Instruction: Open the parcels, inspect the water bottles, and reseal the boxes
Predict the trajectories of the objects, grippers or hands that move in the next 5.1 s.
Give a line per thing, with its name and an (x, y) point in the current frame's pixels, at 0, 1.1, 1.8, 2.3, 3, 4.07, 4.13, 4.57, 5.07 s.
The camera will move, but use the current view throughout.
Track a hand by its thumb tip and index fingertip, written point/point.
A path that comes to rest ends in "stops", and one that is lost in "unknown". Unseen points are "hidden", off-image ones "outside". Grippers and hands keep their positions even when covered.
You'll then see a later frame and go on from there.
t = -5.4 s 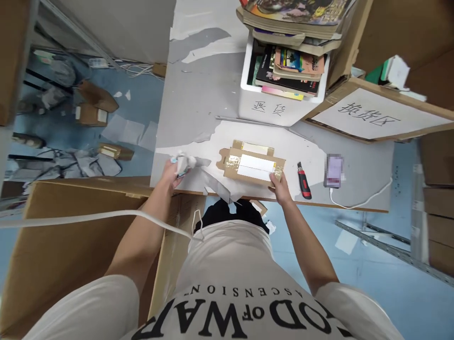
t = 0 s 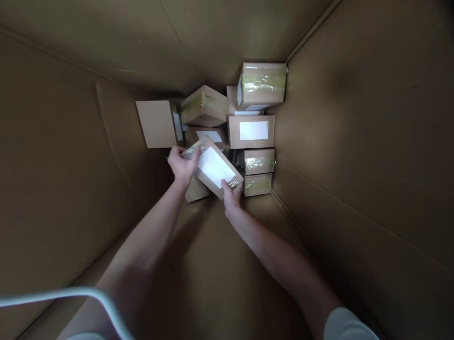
small taped cardboard parcel with white labels: (215, 168) (250, 137) hidden hidden outside outside outside outside outside
left hand: (201, 150)/(190, 153) (232, 159)/(226, 137) unknown

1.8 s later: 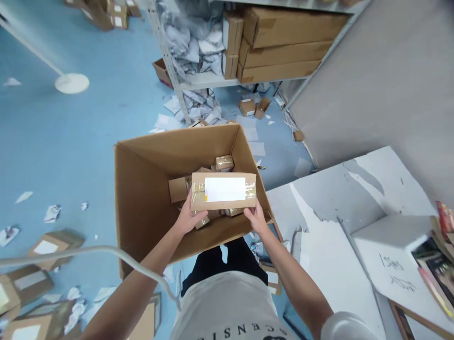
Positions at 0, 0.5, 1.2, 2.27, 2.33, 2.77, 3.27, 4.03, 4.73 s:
small taped cardboard parcel with white labels: (223, 191) (287, 227) (365, 300) (346, 289) (346, 291) (340, 284) (334, 281) (348, 292) (338, 284)
left hand: (208, 211)/(197, 185) (266, 242)/(261, 206) (346, 297)/(349, 269) (326, 269)/(319, 266) (331, 269)/(320, 265) (332, 263)/(316, 261) (315, 272)/(314, 261) (343, 271)/(324, 266) (321, 271)/(318, 261)
right hand: (244, 208)/(245, 193) (307, 264)/(306, 239) (367, 335)/(366, 321) (352, 324)/(348, 314) (357, 326)/(350, 316) (356, 314)/(344, 312) (328, 318)/(336, 310) (367, 323)/(354, 321) (341, 321)/(346, 313)

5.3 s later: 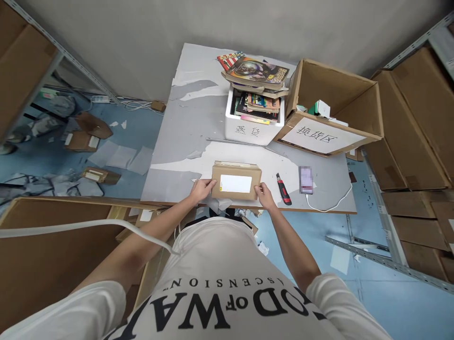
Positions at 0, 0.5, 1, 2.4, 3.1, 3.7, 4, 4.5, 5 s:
small taped cardboard parcel with white labels: (236, 181) (234, 182) (235, 183) (238, 170) stops
red and black utility knife: (283, 189) (283, 189) (283, 189) (283, 189) (272, 163) (232, 167) (231, 167) (244, 169) (276, 179)
left hand: (215, 182)/(213, 188) (217, 178)/(211, 189) (211, 199)/(213, 186) (218, 168)/(215, 169) (228, 187)/(232, 178) (222, 185)/(230, 179) stops
right hand: (256, 187)/(256, 188) (252, 185)/(254, 191) (253, 202)/(255, 188) (264, 172)/(259, 176) (273, 171)/(271, 160) (239, 170)/(225, 166) (238, 169)/(225, 166) (252, 173)/(238, 169) (291, 184)/(271, 175)

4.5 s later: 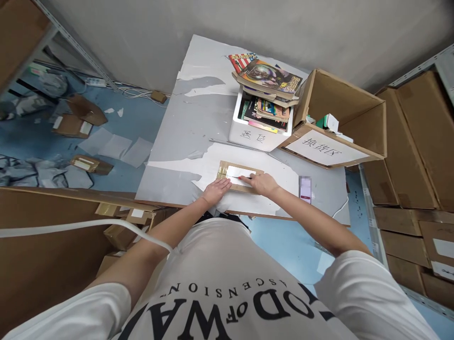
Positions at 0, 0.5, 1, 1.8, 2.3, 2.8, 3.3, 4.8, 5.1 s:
red and black utility knife: (248, 178) (279, 191) (272, 195) (271, 207) (275, 212) (271, 194) (266, 161) (277, 180) (274, 174)
left hand: (223, 190)/(231, 186) (223, 190)/(232, 186) (233, 195)/(237, 164) (235, 192)/(237, 166) (236, 187)/(237, 164) (226, 165)/(225, 164) (227, 189)/(223, 187) (227, 164)/(222, 164) (222, 177)/(215, 174)
right hand: (255, 182)/(241, 177) (294, 197)/(274, 186) (270, 200)/(274, 187) (271, 213)/(269, 201) (276, 217)/(274, 213) (270, 190)/(269, 189) (264, 160)/(264, 160) (273, 180)/(273, 179) (270, 175)/(270, 173)

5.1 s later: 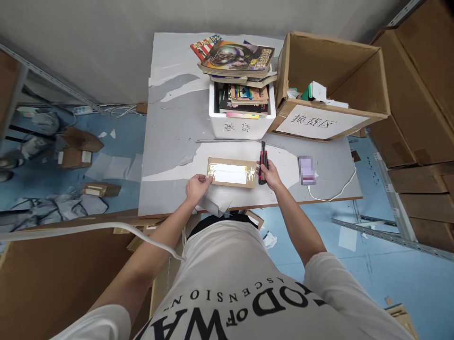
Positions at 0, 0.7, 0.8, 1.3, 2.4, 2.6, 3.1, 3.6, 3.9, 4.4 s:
red and black utility knife: (262, 163) (266, 188) (267, 186) (268, 192) (266, 178) (264, 174) (263, 185) stops
left hand: (212, 178)/(205, 175) (233, 189)/(233, 160) (233, 188)/(233, 160) (233, 188)/(232, 159) (226, 190)/(230, 180) (227, 190)/(229, 180) (227, 195)/(229, 181) (211, 190)/(214, 163) (208, 185)/(214, 165) (226, 184)/(224, 186)
right hand: (261, 164)/(262, 161) (265, 190)/(266, 177) (266, 191)/(266, 177) (267, 200)/(264, 186) (265, 186)/(268, 176) (258, 175)/(263, 163) (241, 153)/(242, 152) (237, 185)/(235, 175) (239, 198)/(237, 197) (240, 181)/(239, 183)

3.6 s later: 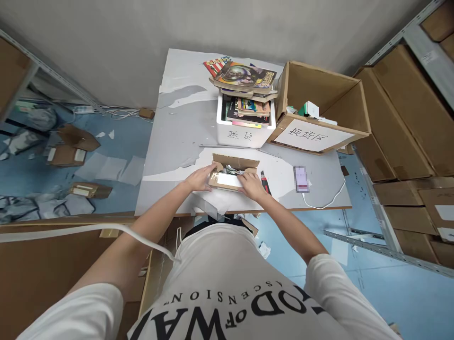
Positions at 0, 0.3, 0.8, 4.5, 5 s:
small taped cardboard parcel with white labels: (233, 174) (234, 178) (234, 177) (228, 190) (230, 181)
left hand: (213, 190)/(218, 165) (211, 185)/(217, 167) (228, 185)/(226, 187) (226, 180)/(225, 176) (223, 170)/(224, 171)
right hand: (239, 187)/(237, 177) (240, 200)/(237, 199) (242, 183)/(240, 185) (231, 181)/(227, 174) (231, 172)/(228, 169)

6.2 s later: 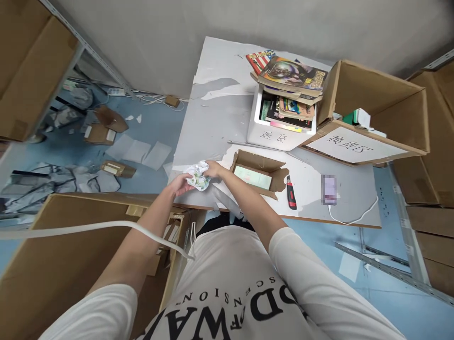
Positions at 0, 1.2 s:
crumpled printed packing paper: (198, 177) (208, 174)
left hand: (196, 175)/(199, 172) (242, 186)/(244, 187)
right hand: (205, 176)/(201, 167) (244, 179)/(237, 168)

